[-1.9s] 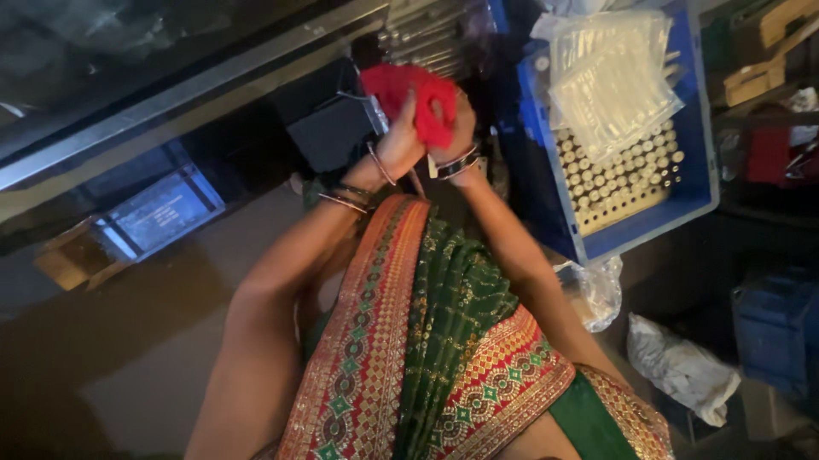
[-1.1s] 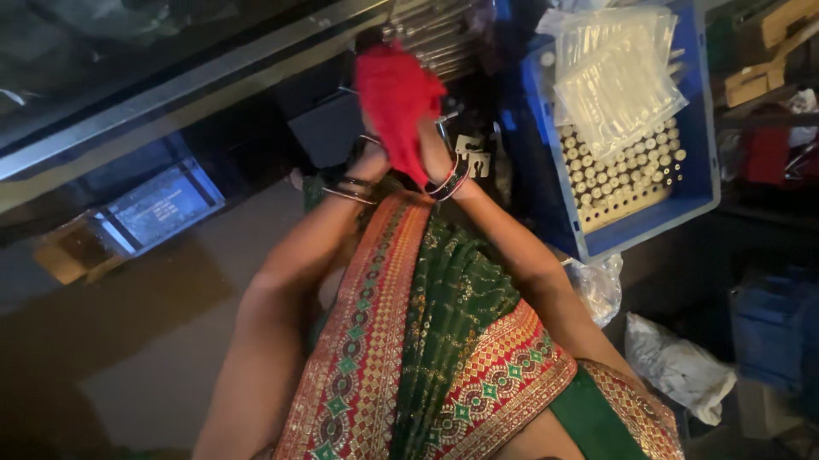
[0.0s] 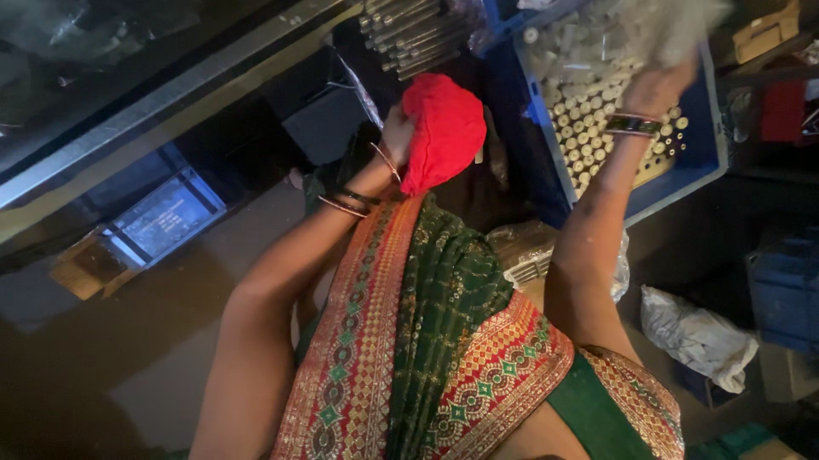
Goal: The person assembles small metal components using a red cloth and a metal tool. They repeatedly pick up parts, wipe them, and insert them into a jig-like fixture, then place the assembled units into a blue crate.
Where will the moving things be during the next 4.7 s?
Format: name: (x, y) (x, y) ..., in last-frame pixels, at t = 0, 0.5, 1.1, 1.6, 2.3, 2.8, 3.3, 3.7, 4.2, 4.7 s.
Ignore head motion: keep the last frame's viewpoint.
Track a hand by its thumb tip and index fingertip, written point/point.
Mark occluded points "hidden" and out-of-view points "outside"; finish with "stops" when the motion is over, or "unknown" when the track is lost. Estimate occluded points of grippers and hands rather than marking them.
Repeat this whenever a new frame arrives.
red cloth: (443, 128) (443, 126) (415, 75) (626, 51) (616, 44) stops
bunch of clear plastic bags: (685, 23) (656, 16) (606, 3) (606, 3) hidden hidden hidden hidden hidden hidden
T-shaped metal tool: hidden hidden hidden hidden (432, 108) (412, 86) stops
left hand: (427, 109)/(440, 102) (425, 104)/(436, 92) (396, 68)/(422, 59) (440, 82)/(472, 95) (407, 104)/(420, 112) (402, 105)/(415, 110) (410, 107)/(423, 115) (400, 108)/(414, 115) stops

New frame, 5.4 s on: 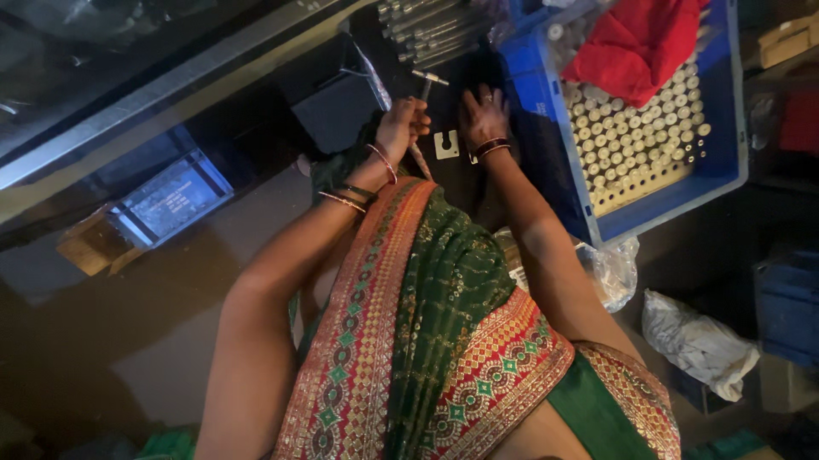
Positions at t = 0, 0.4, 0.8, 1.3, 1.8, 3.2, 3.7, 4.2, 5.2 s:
handful of small clear plastic caps: hidden hidden (473, 108) (484, 106) (441, 99) (449, 97) (460, 96) (456, 94) (464, 92)
left hand: (409, 101)/(423, 108) (409, 102)/(423, 109) (408, 103)/(423, 110) (419, 102)/(435, 107) (407, 74)/(435, 64) (448, 112)/(449, 65) (456, 117)/(450, 79) (446, 112)/(441, 76) (445, 101)/(444, 75)
right hand: (462, 111)/(466, 92) (464, 107)/(470, 89) (465, 104)/(469, 96) (493, 85)/(478, 84) (492, 91)/(460, 80) (495, 77)/(471, 50) (488, 76)/(478, 38) (495, 78)/(481, 36) (510, 75)/(489, 37)

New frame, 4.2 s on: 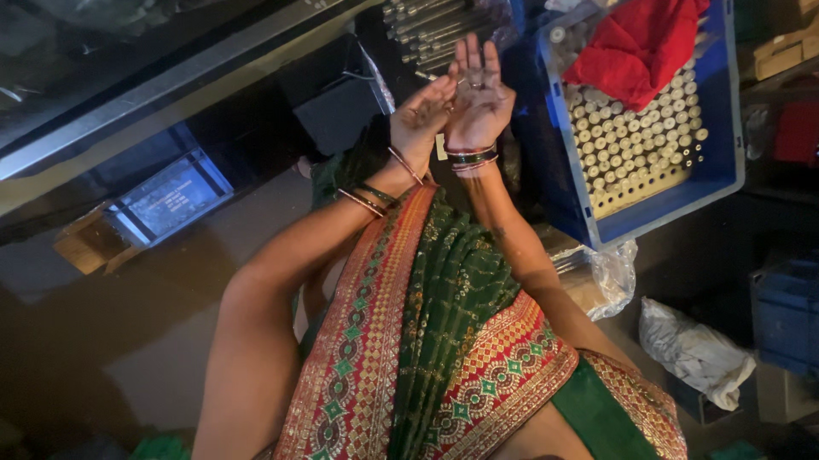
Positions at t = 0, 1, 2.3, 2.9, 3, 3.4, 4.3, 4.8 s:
handful of small clear plastic caps: (461, 97) (468, 95) (458, 101) (458, 100) (457, 100) (458, 99) (455, 101) (444, 96)
left hand: (450, 114)/(446, 79) (450, 104)/(449, 79) (433, 109)/(440, 75) (437, 111)/(440, 75) (437, 111)/(440, 76) (435, 110)/(440, 77) (434, 103)/(440, 72) (440, 113)/(443, 63)
right hand: (499, 81)/(485, 41) (513, 78)/(492, 42) (499, 85)/(477, 60) (501, 84)/(479, 60) (501, 84)/(479, 60) (501, 84)/(479, 59) (495, 81)/(473, 59) (459, 85)/(449, 66)

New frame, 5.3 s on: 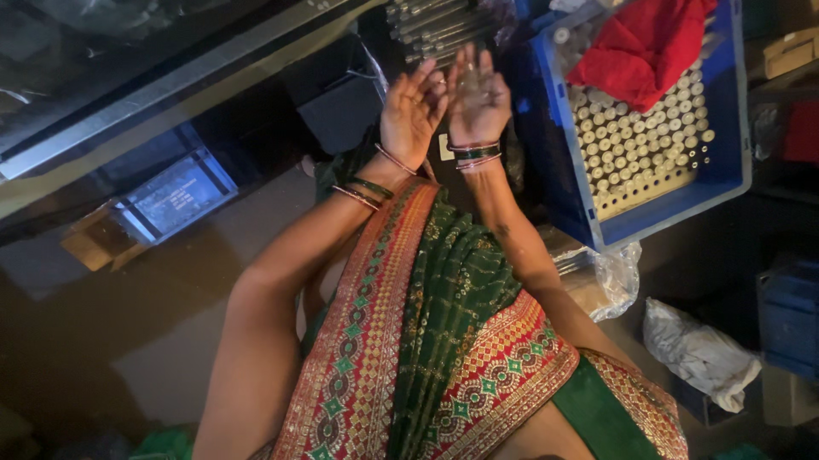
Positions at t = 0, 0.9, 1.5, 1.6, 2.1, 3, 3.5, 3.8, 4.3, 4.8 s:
handful of small clear plastic caps: (475, 89) (415, 115) (423, 114) (423, 114) (427, 108) (446, 116) (456, 107) (446, 101) (388, 86) hidden
left hand: (404, 76)/(432, 65) (401, 88)/(417, 95) (402, 88)/(431, 81) (403, 87)/(430, 83) (410, 80)/(430, 83) (435, 95)/(446, 94) (423, 81)/(439, 75) (420, 78)/(435, 72) (365, 79)/(380, 64) (242, 189)/(249, 176)
right hand: (498, 73)/(483, 56) (467, 50)/(468, 43) (474, 60)/(478, 44) (478, 61)/(482, 50) (448, 115)/(453, 115) (459, 94)/(448, 94) (480, 90)/(454, 86) (475, 95)/(452, 74) (394, 57)/(382, 56) (252, 188)/(248, 193)

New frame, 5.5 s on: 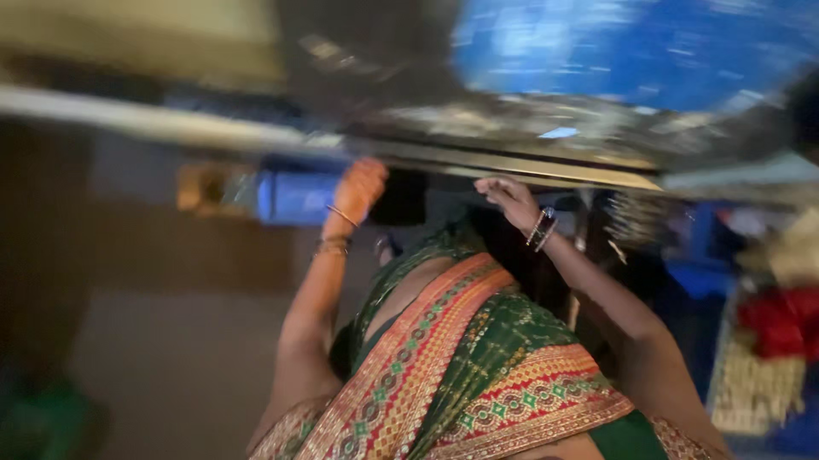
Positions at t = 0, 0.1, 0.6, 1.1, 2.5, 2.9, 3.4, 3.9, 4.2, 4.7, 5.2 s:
sliding machine door with blue window: (614, 45) (614, 45) outside outside (142, 5) (196, 62) stops
slim metal rod: hidden hidden hidden hidden outside outside outside (532, 49) (621, 199) hidden hidden
slim metal rod: hidden hidden hidden hidden hidden hidden hidden hidden hidden (582, 254) (537, 117)
left hand: (373, 172)/(381, 166) (448, 183)/(463, 176) outside outside/(798, 80) outside outside outside (470, 42)/(476, 25) (569, 198)/(572, 189) (572, 258)/(587, 255) (538, 146)/(539, 141)
right hand: (488, 187)/(478, 182) (536, 189)/(527, 186) (683, 235)/(681, 223) (702, 208)/(695, 202) outside outside outside (573, 244)/(585, 238) (564, 250)/(578, 241) (601, 266)/(624, 272) (739, 220)/(746, 199)

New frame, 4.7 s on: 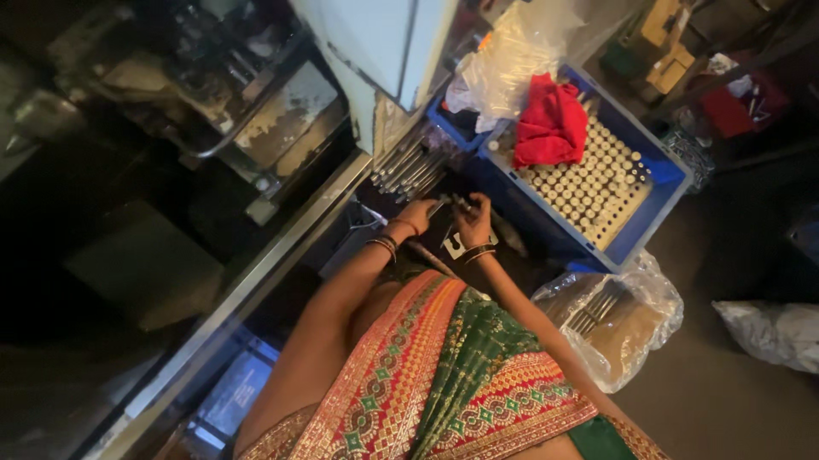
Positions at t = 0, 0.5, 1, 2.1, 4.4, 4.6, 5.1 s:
slim metal rod: (436, 207) (271, 185) outside outside outside outside hidden
left hand: (434, 216)/(442, 202) (295, 201)/(293, 196) (26, 190)/(19, 192) outside/(9, 176) outside outside (227, 176)/(190, 124)
right hand: (452, 205)/(469, 191) (449, 118)/(436, 101) (508, 62)/(487, 78) (496, 69)/(480, 83) (443, 217)/(441, 214) (445, 221)/(442, 215) (425, 215)/(428, 213)

